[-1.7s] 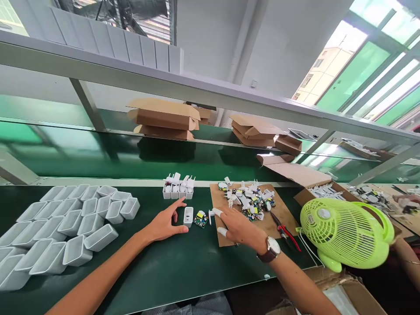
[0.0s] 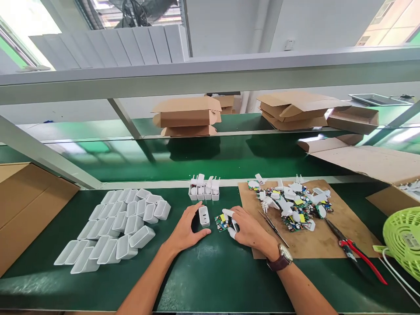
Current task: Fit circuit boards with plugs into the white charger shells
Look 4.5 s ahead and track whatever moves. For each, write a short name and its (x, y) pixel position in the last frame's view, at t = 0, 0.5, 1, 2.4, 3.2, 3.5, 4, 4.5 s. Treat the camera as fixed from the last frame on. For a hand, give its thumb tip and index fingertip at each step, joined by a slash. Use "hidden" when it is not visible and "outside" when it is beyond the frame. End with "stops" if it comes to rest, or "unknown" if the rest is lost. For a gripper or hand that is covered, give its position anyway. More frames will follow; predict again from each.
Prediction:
white charger shell: (204, 215) (204, 226) stops
circuit board with plug: (222, 222) (224, 211) (215, 221) (212, 224) (212, 222) (212, 223) (213, 225) (213, 226)
left hand: (178, 224)/(172, 198) (182, 229)/(170, 195) (179, 222)/(176, 204) stops
right hand: (204, 222)/(191, 208) (201, 212)/(197, 197) (192, 224)/(187, 210) (191, 227)/(185, 211) (190, 226)/(184, 211) (191, 226)/(184, 212) (189, 227)/(183, 210) (187, 228)/(183, 211)

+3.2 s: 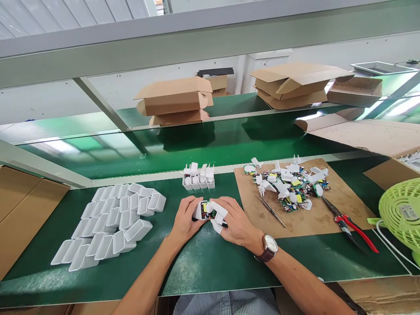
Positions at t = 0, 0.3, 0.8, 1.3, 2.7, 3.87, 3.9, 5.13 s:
white charger shell: (199, 210) (198, 210) (198, 212) (198, 213) (203, 202) (197, 213) (197, 213) (213, 206)
circuit board with plug: (207, 209) (206, 209) (207, 212) (207, 212) (208, 200) (203, 208) (203, 208) (211, 195)
left hand: (176, 209)/(173, 195) (176, 209)/(173, 195) (176, 210)/(173, 194) (176, 209)/(173, 195) (175, 208)/(170, 186) (173, 210)/(170, 193) stops
right hand: (188, 213)/(179, 199) (188, 213)/(179, 201) (186, 214)/(179, 199) (185, 214)/(179, 199) (186, 210)/(174, 208) (183, 215)/(177, 209) (183, 215)/(177, 209) (184, 201)/(178, 200)

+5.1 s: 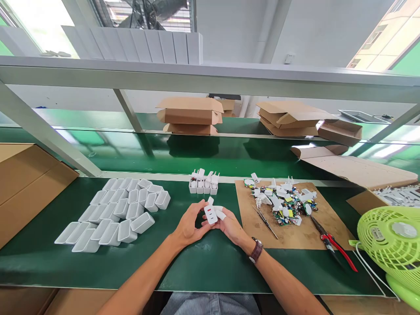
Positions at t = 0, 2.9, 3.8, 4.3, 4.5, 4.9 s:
circuit board with plug: (250, 182) (249, 183) (214, 205) (207, 204) (208, 206) (211, 209)
white charger shell: (163, 199) (163, 199) (196, 193) (201, 200) (197, 202) (195, 201)
right hand: (185, 205)/(178, 206) (207, 177)/(207, 171) (181, 206)/(182, 189) (192, 219)/(183, 200) (190, 219)/(181, 200) (191, 216)/(179, 199)

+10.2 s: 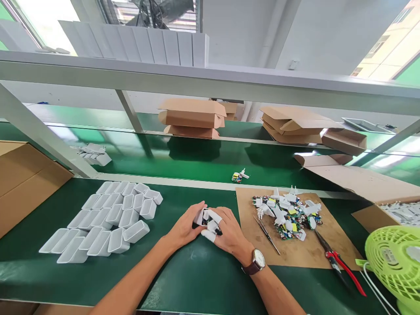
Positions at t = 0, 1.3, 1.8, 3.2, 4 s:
circuit board with plug: (206, 219) (206, 203) (205, 203) (200, 212) (204, 210)
white charger shell: (199, 216) (200, 204) (200, 201) (193, 213) (201, 222)
circuit board with plug: (239, 177) (222, 168) (225, 205) (226, 213) (226, 213)
left hand: (173, 220)/(174, 199) (172, 206)/(174, 193) (173, 207)/(172, 192) (167, 212)/(167, 204) (173, 220)/(164, 196)
right hand: (181, 223)/(178, 206) (188, 177)/(187, 170) (198, 209)/(194, 203) (178, 218)/(172, 214) (175, 217)/(175, 208)

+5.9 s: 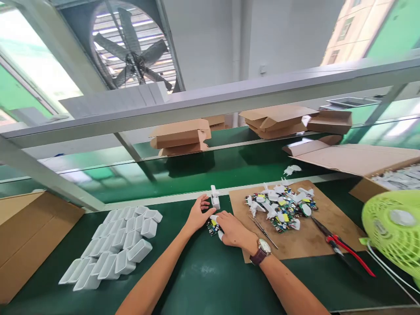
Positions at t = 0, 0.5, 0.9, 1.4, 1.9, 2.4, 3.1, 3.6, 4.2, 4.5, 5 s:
circuit board with plug: (213, 225) (210, 220) (211, 222) (210, 224) (205, 215) (199, 219) (200, 220) (200, 221) (205, 220) (205, 214) (205, 214)
white charger shell: (153, 215) (158, 213) (197, 218) (196, 218) (195, 223) (195, 221) (195, 222) (196, 224) (205, 232) (198, 223) (195, 219)
circuit board with plug: (292, 170) (292, 170) (292, 170) (292, 170) (292, 170) (292, 170) (292, 170) (292, 170) (237, 170) (227, 170) (240, 211)
left hand: (184, 204)/(179, 192) (130, 213)/(128, 216) (167, 222)/(167, 219) (170, 225)/(163, 203) (173, 227)/(168, 211) (172, 223)/(170, 207) (173, 225)/(173, 209) (174, 226)/(173, 210) (178, 230)/(178, 212) (175, 224)/(179, 211) (175, 220)/(172, 207)
right hand: (195, 227)/(187, 223) (193, 225)/(186, 223) (192, 226)/(183, 219) (191, 227)/(181, 214) (187, 219)/(183, 204) (185, 226)/(176, 212) (185, 227)/(175, 213) (185, 228)/(175, 213) (204, 188)/(197, 179) (203, 176)/(203, 170) (227, 207)/(217, 210)

